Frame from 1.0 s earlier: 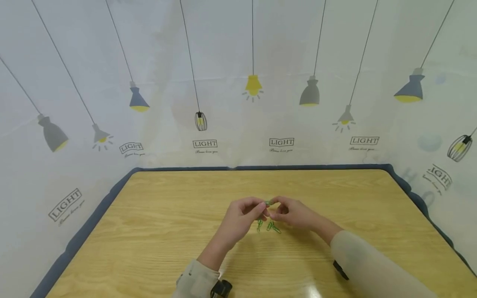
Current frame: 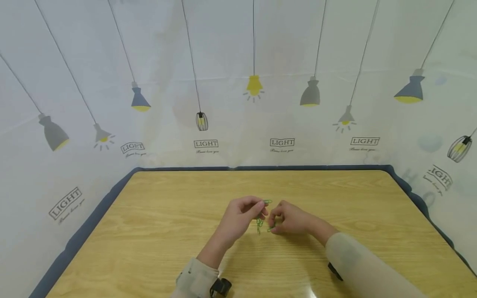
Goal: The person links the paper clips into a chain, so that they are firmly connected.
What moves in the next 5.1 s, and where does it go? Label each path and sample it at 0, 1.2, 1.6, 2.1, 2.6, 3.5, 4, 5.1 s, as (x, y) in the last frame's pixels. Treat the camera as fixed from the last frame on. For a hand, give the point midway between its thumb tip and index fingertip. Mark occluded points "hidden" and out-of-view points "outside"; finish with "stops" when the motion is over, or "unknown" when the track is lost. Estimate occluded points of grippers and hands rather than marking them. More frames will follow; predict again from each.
green paper clip chain: (259, 219) (255, 213) (254, 213) (252, 214) (252, 214) (254, 214) (249, 214) (251, 222)
green paper clip: (270, 229) (278, 196) (276, 190) (269, 192) (268, 194) (270, 195) (268, 194) (262, 201)
left hand: (265, 202) (263, 197) (264, 196) (264, 195) (264, 194) (264, 195) (259, 194) (261, 200)
right hand: (270, 225) (279, 193) (276, 186) (272, 189) (270, 191) (272, 192) (271, 191) (266, 200)

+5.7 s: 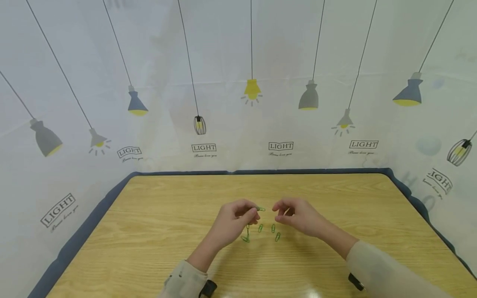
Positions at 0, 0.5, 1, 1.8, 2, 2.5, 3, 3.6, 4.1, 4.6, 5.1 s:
green paper clip: (277, 237) (277, 237) (277, 237) (276, 215) (276, 200) (267, 201) (266, 207) (267, 208) (269, 210) (271, 209) (269, 205)
right hand: (274, 211) (276, 228) (277, 232) (278, 212) (276, 199) (269, 199) (268, 205) (268, 207) (270, 208) (273, 206) (273, 203)

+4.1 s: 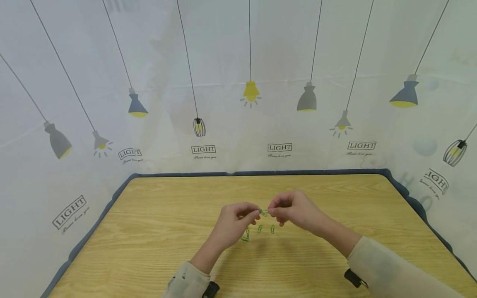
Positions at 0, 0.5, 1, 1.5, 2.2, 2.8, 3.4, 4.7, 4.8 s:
right hand: (269, 209) (272, 207) (271, 204) (269, 207) (267, 209) (269, 198) (269, 216) (274, 225) (274, 225)

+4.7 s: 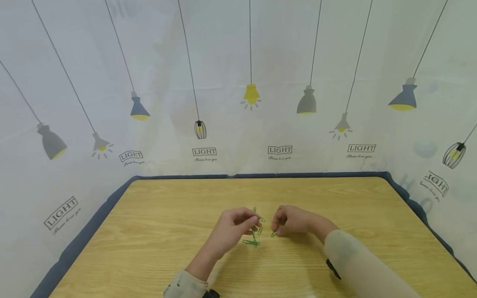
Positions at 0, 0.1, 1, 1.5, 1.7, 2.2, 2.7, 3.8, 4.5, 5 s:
green paper clip: (274, 234) (273, 234) (284, 205) (277, 191) (274, 197) (270, 207) (264, 211) (264, 215) (269, 212) (268, 211)
right hand: (274, 228) (274, 227) (278, 201) (273, 192) (273, 195) (271, 205) (266, 207) (267, 212) (272, 209) (269, 207)

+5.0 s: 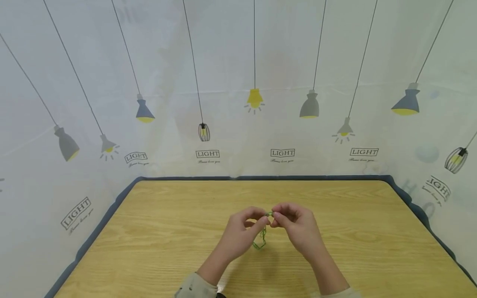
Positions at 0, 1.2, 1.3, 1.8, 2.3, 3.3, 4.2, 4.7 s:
green paper clip chain: (263, 236) (257, 238) (257, 238) (252, 238) (250, 239) stops
green paper clip: (270, 214) (266, 216) (265, 217) (261, 218) (258, 221) (253, 217) (255, 216) hidden
green paper clip: (263, 233) (263, 233) (263, 233) (263, 233) (263, 233) (262, 234) (264, 215) (258, 215)
left hand: (268, 214) (262, 213) (262, 214) (258, 216) (254, 218) stops
right hand: (272, 210) (263, 194) (262, 197) (263, 213) (264, 224) (265, 228) (266, 211) (260, 210)

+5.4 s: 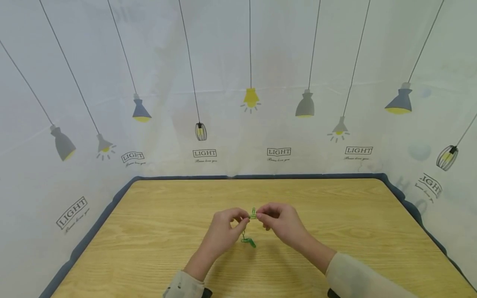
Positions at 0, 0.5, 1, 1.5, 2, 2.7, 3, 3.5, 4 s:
left hand: (250, 215) (249, 216) (251, 217) (256, 221) (260, 215) (258, 215) (256, 214) stops
right hand: (256, 212) (259, 213) (264, 213) (266, 210) (263, 210) (260, 212) (258, 212) (259, 201) (258, 196)

